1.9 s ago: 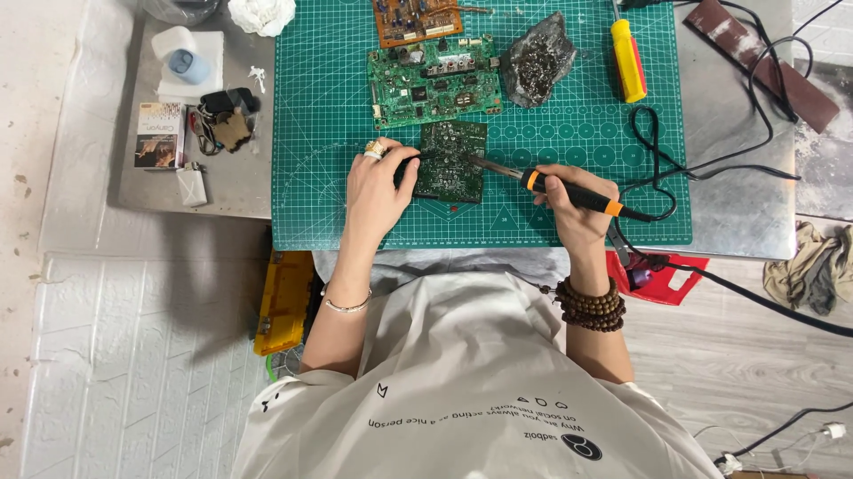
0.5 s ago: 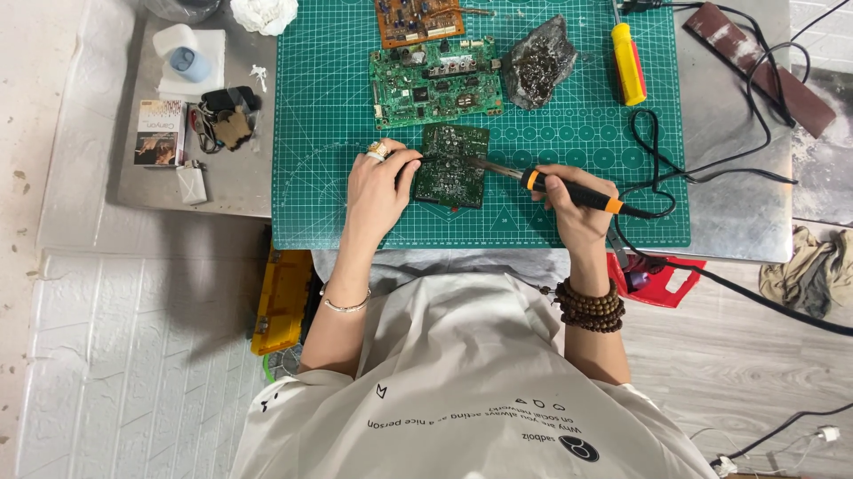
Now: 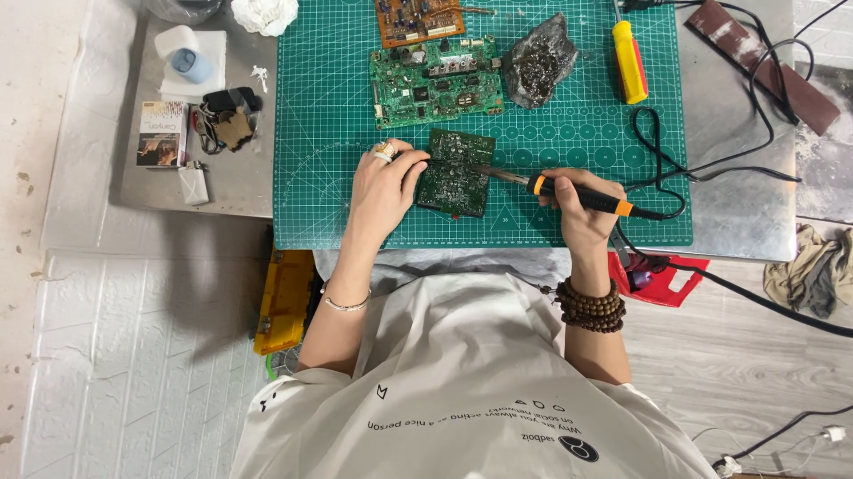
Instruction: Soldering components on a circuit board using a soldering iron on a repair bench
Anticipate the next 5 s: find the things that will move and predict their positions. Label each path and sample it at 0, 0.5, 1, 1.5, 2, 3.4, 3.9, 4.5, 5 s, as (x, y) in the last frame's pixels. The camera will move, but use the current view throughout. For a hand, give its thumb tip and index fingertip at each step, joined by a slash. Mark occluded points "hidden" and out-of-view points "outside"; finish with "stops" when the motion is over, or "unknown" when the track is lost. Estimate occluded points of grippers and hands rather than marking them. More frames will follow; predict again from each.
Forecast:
black and orange soldering iron: (570, 193) (578, 193) (579, 199) (572, 201) (590, 186) (593, 192) (592, 192) (586, 193) (577, 190)
right hand: (558, 175)/(543, 174) (564, 175)/(547, 175) (569, 181)/(550, 183) (561, 187)/(543, 192) (587, 166)/(566, 168) (583, 173)/(567, 181) (583, 175)/(566, 182) (576, 176)/(557, 181) (566, 170)/(548, 174)

